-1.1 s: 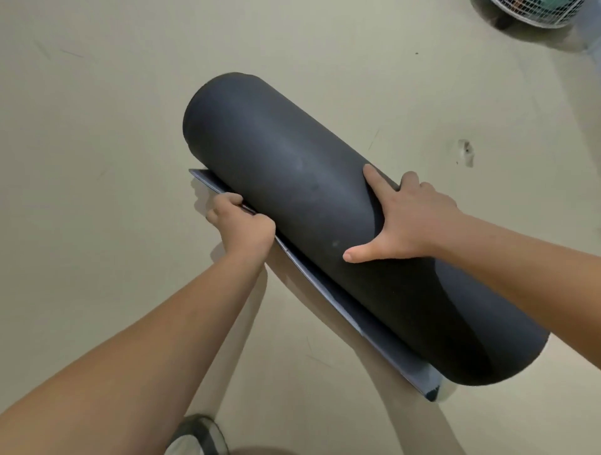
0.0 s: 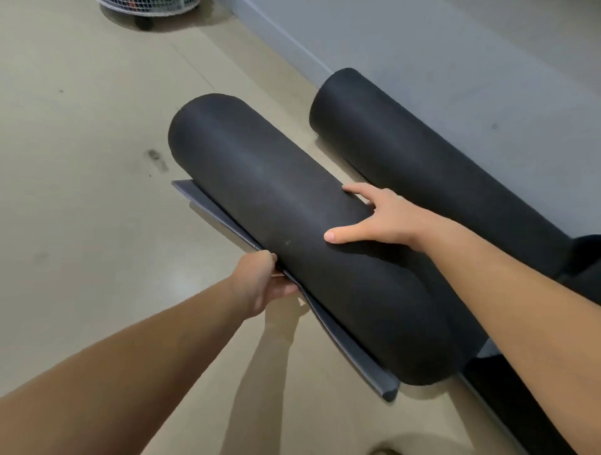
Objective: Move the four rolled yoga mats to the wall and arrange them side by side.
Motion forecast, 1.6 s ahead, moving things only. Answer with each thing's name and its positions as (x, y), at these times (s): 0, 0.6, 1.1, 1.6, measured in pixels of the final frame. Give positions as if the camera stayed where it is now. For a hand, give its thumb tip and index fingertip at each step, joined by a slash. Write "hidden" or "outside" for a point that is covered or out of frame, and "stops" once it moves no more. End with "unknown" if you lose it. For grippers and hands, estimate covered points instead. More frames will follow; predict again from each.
rolled black yoga mat: (315, 239) (336, 227) (371, 214) (368, 217)
left hand: (275, 266)/(289, 260) (332, 239)/(325, 248) (374, 236)/(360, 239) (366, 242)/(345, 233)
right hand: (327, 239)/(339, 188) (364, 233)/(370, 192) (392, 232)/(407, 179) (382, 241)/(409, 182)

